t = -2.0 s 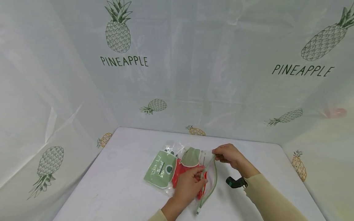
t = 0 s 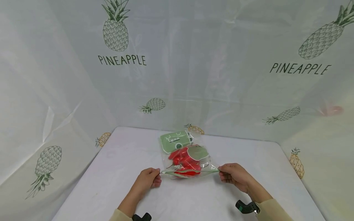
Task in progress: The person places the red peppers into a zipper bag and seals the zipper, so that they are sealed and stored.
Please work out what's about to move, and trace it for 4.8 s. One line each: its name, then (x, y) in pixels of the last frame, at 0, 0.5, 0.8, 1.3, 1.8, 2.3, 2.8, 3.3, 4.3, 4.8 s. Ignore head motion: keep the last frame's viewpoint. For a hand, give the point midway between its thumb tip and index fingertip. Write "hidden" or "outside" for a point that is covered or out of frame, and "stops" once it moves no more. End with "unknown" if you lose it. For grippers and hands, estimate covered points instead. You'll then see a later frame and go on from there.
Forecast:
left hand: (160, 175) (165, 178) (166, 180) (166, 180) (166, 182) (167, 182) (168, 179) stops
right hand: (220, 173) (220, 175) (222, 178) (225, 187) (224, 185) (225, 187) (225, 178) (226, 178) (217, 177) (197, 178)

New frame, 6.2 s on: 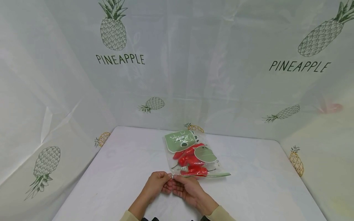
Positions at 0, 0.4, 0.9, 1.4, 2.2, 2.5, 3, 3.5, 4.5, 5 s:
right hand: (172, 180) (172, 179) (174, 179) (174, 179) (173, 179) (174, 179) (175, 178) (177, 178) (177, 177) (179, 176)

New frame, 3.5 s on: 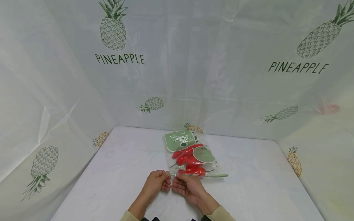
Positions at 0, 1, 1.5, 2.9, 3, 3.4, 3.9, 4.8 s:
left hand: (171, 179) (170, 178) (169, 177) (165, 176) (164, 176) (163, 175) (162, 174) (160, 174)
right hand: (176, 178) (177, 177) (178, 176) (184, 176) (184, 176) (185, 176) (187, 175) (192, 175)

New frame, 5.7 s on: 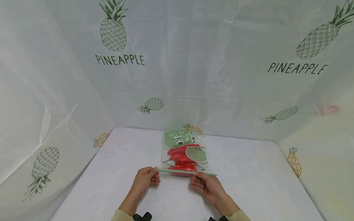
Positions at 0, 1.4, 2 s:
right hand: (195, 176) (205, 176) (211, 179)

